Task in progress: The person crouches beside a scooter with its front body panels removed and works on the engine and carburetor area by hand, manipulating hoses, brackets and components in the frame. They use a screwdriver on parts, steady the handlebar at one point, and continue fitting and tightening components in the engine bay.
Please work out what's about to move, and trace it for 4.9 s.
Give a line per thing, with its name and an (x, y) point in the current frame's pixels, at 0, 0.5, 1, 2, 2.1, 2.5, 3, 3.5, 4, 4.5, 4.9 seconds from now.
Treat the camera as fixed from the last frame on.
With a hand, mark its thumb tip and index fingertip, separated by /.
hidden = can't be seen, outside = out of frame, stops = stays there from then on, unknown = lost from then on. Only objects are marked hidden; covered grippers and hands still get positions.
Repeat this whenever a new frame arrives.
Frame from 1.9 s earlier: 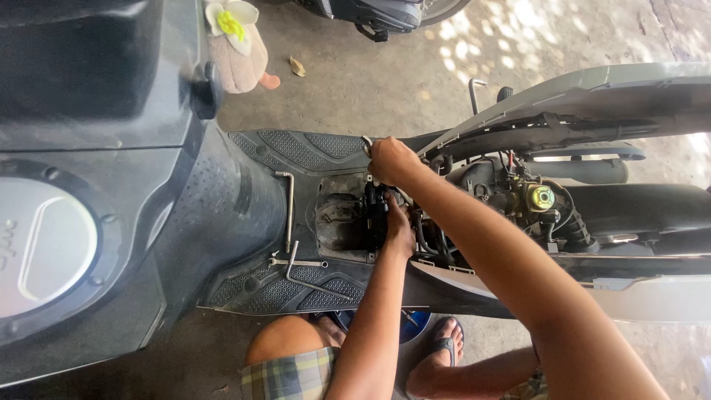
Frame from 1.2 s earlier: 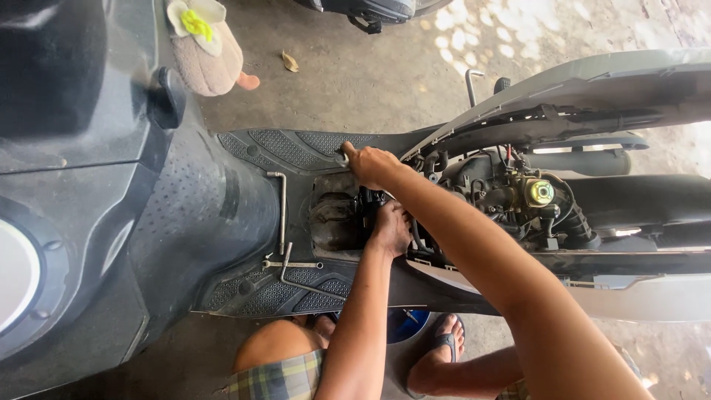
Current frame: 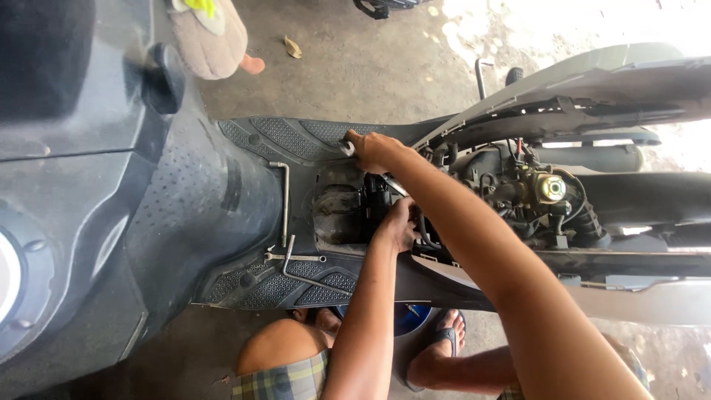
long steel combination wrench: (380, 173) (369, 189) (379, 170) (374, 212) (373, 210) (380, 189) (382, 171) (385, 176) (375, 189) (532, 131) (605, 163)
left hand: (415, 197)/(423, 203) (408, 183)/(422, 190) (416, 189)/(417, 195) (397, 192)/(411, 188) (397, 189)/(412, 187) (398, 178)/(404, 191) (413, 184)/(423, 196) (412, 189)/(419, 198) (402, 180)/(403, 172) (413, 157)/(406, 140) (497, 181)/(494, 179)
right hand: (358, 163)/(350, 138) (340, 182)/(330, 155) (348, 167)/(344, 145) (357, 215)/(350, 192) (353, 214)/(352, 192) (366, 194)/(368, 167) (343, 163)/(353, 145) (345, 166)/(360, 147) (356, 186)/(366, 161) (584, 106)/(571, 100) (706, 150)/(677, 140)

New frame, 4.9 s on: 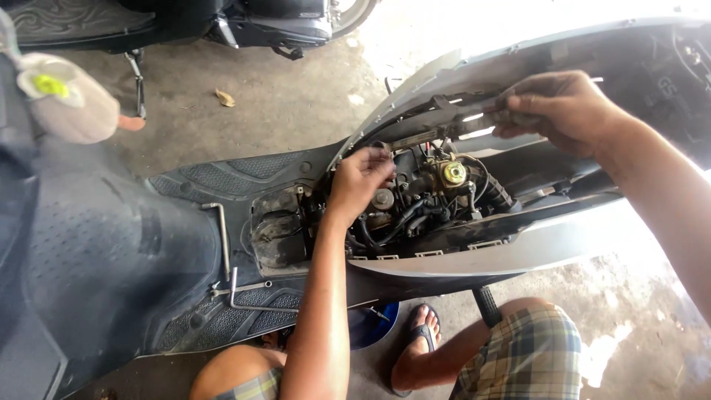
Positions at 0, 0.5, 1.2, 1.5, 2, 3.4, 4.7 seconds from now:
long steel combination wrench: (458, 127) (517, 148) (540, 137) (524, 139) (518, 141) (454, 157) (437, 190)
left hand: (389, 162)/(391, 161) (394, 198)/(383, 196) (391, 199)/(384, 179) (390, 204)/(384, 175) (385, 202)/(379, 185) (389, 196)/(385, 189) (379, 194)/(384, 194)
right hand: (514, 98)/(502, 95) (556, 91)/(555, 81) (563, 86)/(561, 81) (551, 89)/(549, 80) (540, 93)/(536, 86) (493, 122)/(485, 125) (480, 199)/(473, 197)

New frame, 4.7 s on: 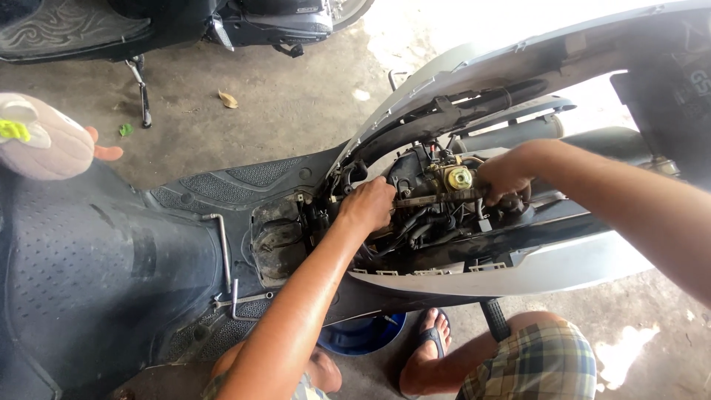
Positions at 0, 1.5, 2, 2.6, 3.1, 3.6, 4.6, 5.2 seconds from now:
long steel combination wrench: (442, 198) (439, 194) (437, 196) (441, 194) (439, 188) (427, 184) (433, 192) (440, 204)
right hand: (489, 207)/(483, 203) (472, 190)/(475, 189) (471, 204)/(473, 196) (469, 201)/(476, 194) (471, 195)/(473, 185) (459, 176)/(465, 168) (470, 194)/(474, 198) (469, 203)/(475, 199)

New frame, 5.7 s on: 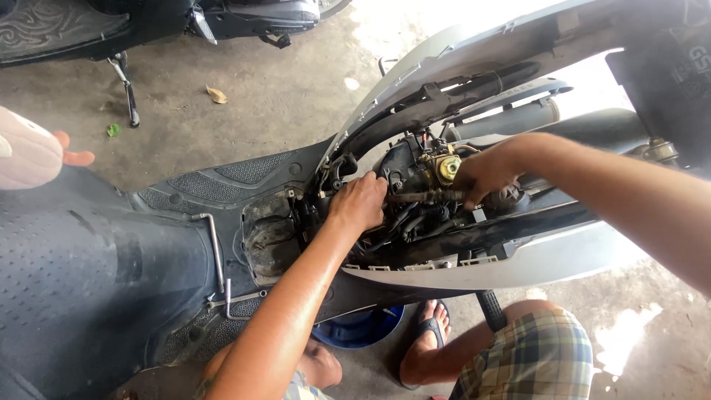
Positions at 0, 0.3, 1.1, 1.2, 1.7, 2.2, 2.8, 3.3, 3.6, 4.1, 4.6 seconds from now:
long steel combination wrench: (431, 197) (422, 172) (428, 187) (430, 189) (418, 174) (417, 164) (416, 168) (418, 170) (419, 171) (428, 195) (425, 200)
left hand: (370, 207)/(374, 193) (376, 205)/(377, 195) (370, 201)/(375, 199) (370, 203)/(375, 198) (378, 205)/(375, 195) (372, 192)/(373, 200) (371, 191)/(374, 197) (371, 194)/(371, 199) (372, 194)/(374, 197) (370, 194)/(372, 199) (367, 196)/(372, 198)
right hand: (466, 211)/(458, 201) (452, 163)/(457, 159) (469, 192)/(473, 188) (471, 199)/(477, 197) (463, 165)/(461, 151) (463, 136)/(453, 126) (444, 153)/(461, 144) (442, 164)/(467, 145) (444, 167)/(471, 147) (452, 200)/(466, 195) (458, 213)/(469, 211)

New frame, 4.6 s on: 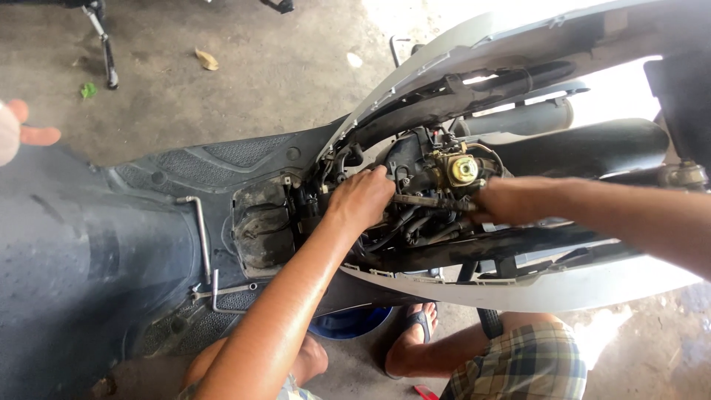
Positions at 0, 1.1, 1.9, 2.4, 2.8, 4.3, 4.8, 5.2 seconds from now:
long steel combination wrench: (435, 202) (428, 173) (437, 195) (427, 170) (426, 169) (439, 177) (432, 185) (430, 185)
left hand: (373, 193)/(378, 195) (373, 196)/(373, 199) (372, 193)/(375, 194) (377, 197)/(379, 198) (379, 191)/(378, 199) (402, 200)/(402, 174) (469, 141)/(465, 142) (472, 149)/(468, 155)
right hand: (469, 218)/(480, 216) (472, 155)/(454, 149) (461, 205)/(487, 203) (456, 164)/(462, 137) (464, 157)/(466, 137) (460, 188)/(480, 164) (475, 178)/(482, 167) (477, 181)/(485, 172)

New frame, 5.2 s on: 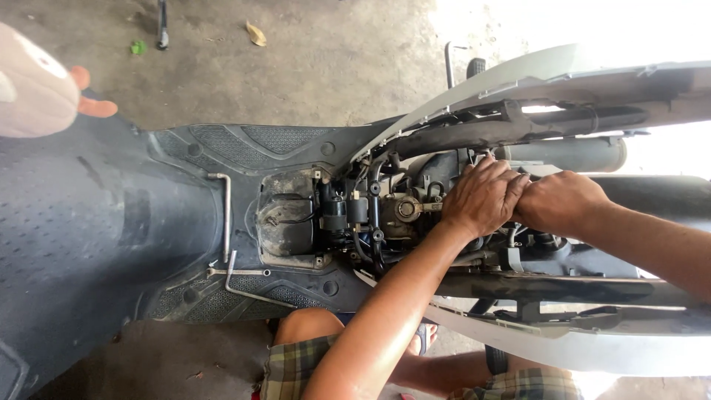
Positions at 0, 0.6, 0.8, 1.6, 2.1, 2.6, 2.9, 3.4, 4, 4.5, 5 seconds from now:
long steel combination wrench: (469, 206) (469, 204) (468, 205) (479, 239) (331, 181) (350, 166) (342, 161) (326, 168) (328, 177) (329, 190) (329, 187)
left hand: (526, 180)/(515, 184) (524, 179)/(518, 187) (521, 185)/(508, 198) (298, 216)/(319, 201) (362, 207)/(361, 191) (371, 191)/(381, 194) (370, 189)/(383, 189) (363, 189)/(377, 182) (377, 192)/(385, 190) (374, 183)/(383, 175) (372, 176)/(380, 170)
right hand: (519, 213)/(529, 204) (526, 222)/(529, 215) (520, 223)/(533, 218) (544, 270)/(549, 231) (321, 191)/(327, 192) (310, 153)/(330, 153) (290, 131)/(308, 123) (275, 158)/(288, 137) (260, 194)/(286, 175) (268, 192)/(281, 183) (278, 197)/(292, 187)

